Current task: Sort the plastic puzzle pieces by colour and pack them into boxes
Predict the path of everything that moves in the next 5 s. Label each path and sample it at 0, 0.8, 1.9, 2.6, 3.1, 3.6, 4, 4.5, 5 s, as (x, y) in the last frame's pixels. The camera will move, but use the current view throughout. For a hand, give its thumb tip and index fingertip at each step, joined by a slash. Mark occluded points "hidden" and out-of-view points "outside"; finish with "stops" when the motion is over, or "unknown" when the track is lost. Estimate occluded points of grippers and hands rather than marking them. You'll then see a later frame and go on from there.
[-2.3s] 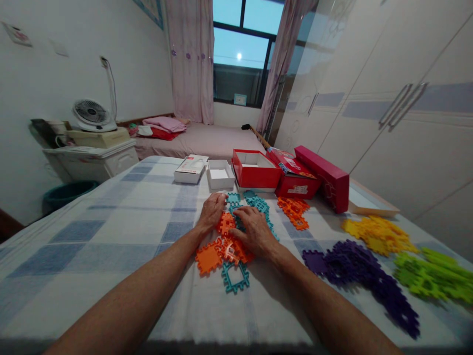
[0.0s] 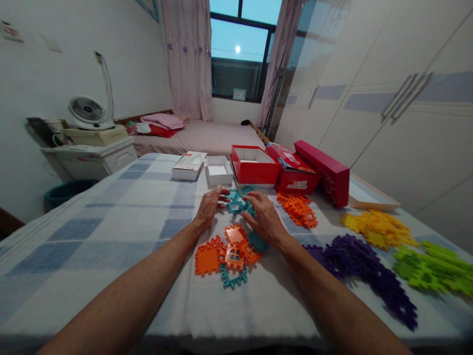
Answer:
bunch of orange puzzle pieces: (227, 253) (227, 253) (219, 253) (218, 236) (294, 197) (287, 207) stops
solid teal puzzle piece: (258, 242) (258, 242) (258, 242) (258, 242) (258, 242) (258, 242) (253, 231) hidden hidden
teal puzzle piece with arched hole: (234, 273) (234, 273) (234, 273) (234, 273) (234, 273) (234, 273) (234, 273) (234, 241) (226, 238)
left hand: (221, 185)/(230, 193) (222, 184)/(230, 193) (222, 184)/(230, 193) (223, 183)/(231, 194) (222, 184)/(231, 194) (223, 185)/(231, 194) (223, 185)/(231, 194) (226, 188)/(233, 196) (237, 200)/(241, 203)
right hand: (243, 212)/(241, 200) (242, 217)/(240, 215) (229, 238)/(225, 233) (221, 235)/(219, 225) (294, 184)/(298, 178) (290, 201)/(289, 191) (260, 223)/(258, 212) (233, 235)/(234, 220) (240, 219)/(248, 201)

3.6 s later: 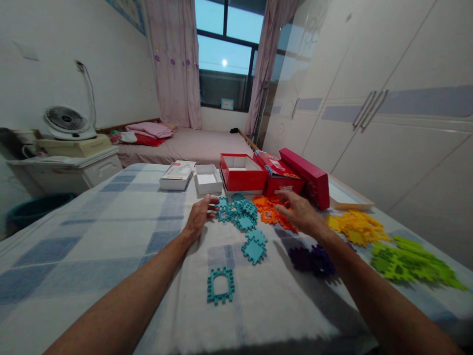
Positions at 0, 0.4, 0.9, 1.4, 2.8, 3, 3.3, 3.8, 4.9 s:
solid teal puzzle piece: (254, 248) (240, 237) hidden hidden hidden (231, 236) stops
teal puzzle piece with arched hole: (220, 285) (220, 285) (223, 250) (209, 246) stops
pile of purple puzzle pieces: (314, 260) (314, 260) (314, 260) (314, 260) (314, 260) (314, 260) (342, 263) (327, 255) (329, 260)
left hand: (212, 193)/(220, 202) (212, 194)/(220, 202) (215, 196)/(222, 204) (226, 207)/(231, 210) unknown
right hand: (277, 206)/(275, 196) (250, 230)/(247, 219) (223, 244)/(224, 228) (230, 226)/(237, 208) (249, 220)/(242, 209) (292, 269)/(284, 242) (376, 275)/(386, 260) (338, 257)/(344, 244) unknown

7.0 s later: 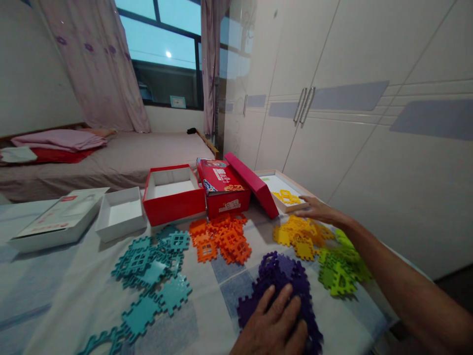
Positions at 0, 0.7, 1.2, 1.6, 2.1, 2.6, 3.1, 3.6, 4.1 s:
bunch of yellow puzzle pieces: (301, 233) (298, 226) (300, 222) (305, 197) (284, 194) stops
small bunch of yellow puzzle pieces: hidden hidden hidden (317, 231) (317, 231) (310, 227) (312, 219) (312, 221) (289, 196)
right hand: (294, 211)/(297, 197) (297, 228)/(293, 214) (302, 225)/(298, 217) (308, 202)/(306, 200) (297, 200)/(299, 195) (313, 239)/(310, 223) (308, 221)/(309, 216) (306, 225)/(312, 222) (289, 183)/(290, 186)

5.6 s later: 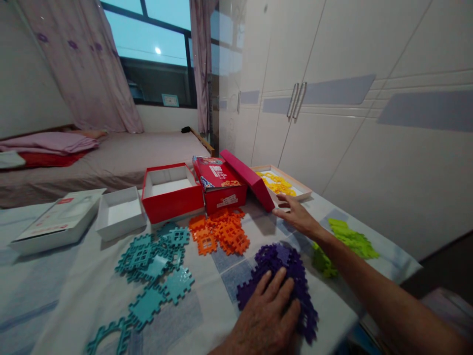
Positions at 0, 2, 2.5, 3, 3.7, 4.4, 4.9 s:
magenta box lid: (250, 179) hidden hidden hidden (296, 188) stops
red printed box with hinged lid: (220, 185) (220, 185) (220, 185) (220, 185) (219, 184) (235, 186) (245, 187)
left hand: (299, 323)/(299, 302) (298, 302)/(297, 292) (299, 303)/(299, 292) (297, 307)/(300, 300) (300, 306)/(300, 296) (299, 309)/(301, 298) (300, 308)/(299, 300)

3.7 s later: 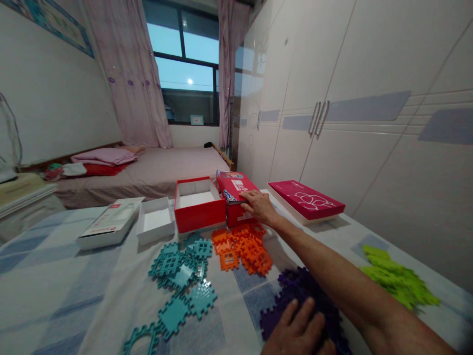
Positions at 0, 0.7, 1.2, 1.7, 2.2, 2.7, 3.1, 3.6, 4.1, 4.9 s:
red printed box with hinged lid: (241, 199) (256, 201) (266, 202) (275, 204) stops
bunch of lime green puzzle pieces: (398, 279) (398, 279) (398, 279) (398, 279) (398, 279) (398, 279) (370, 281) (356, 270) (345, 261) (337, 219)
left hand: (333, 350)/(333, 336) (333, 354)/(335, 339) (334, 352)/(332, 341) (334, 352)/(332, 341) outside/(331, 341) outside/(334, 346) outside/(333, 346) outside/(333, 348) outside/(330, 344) outside/(331, 343)
right hand: (242, 203)/(240, 196) (290, 177)/(288, 179) unknown

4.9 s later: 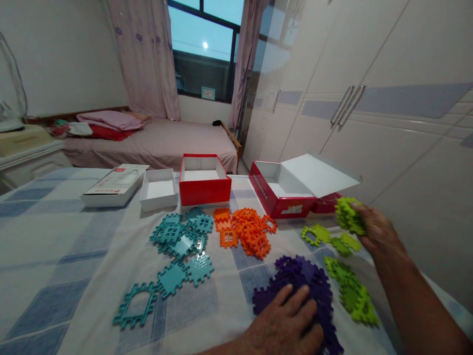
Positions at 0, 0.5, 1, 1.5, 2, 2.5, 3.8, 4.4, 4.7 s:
bunch of lime green puzzle pieces: (350, 216) (280, 190) stops
small bunch of lime green puzzle pieces: (325, 237) (325, 237) (322, 237) (318, 237) (331, 224) hidden hidden hidden hidden
bunch of lime green puzzle pieces: (353, 292) (353, 292) (353, 292) (353, 292) (353, 292) (353, 292) (336, 268) (307, 184) (276, 187)
left hand: (320, 348)/(319, 327) (320, 349)/(320, 326) outside/(321, 328) (316, 354)/(320, 327) outside/(320, 328) (318, 349)/(321, 328) outside/(322, 330) stops
right hand: (347, 205)/(351, 204) (312, 175)/(315, 172) (328, 226)/(334, 226) (310, 233)/(318, 226) (325, 220)/(333, 218) unknown

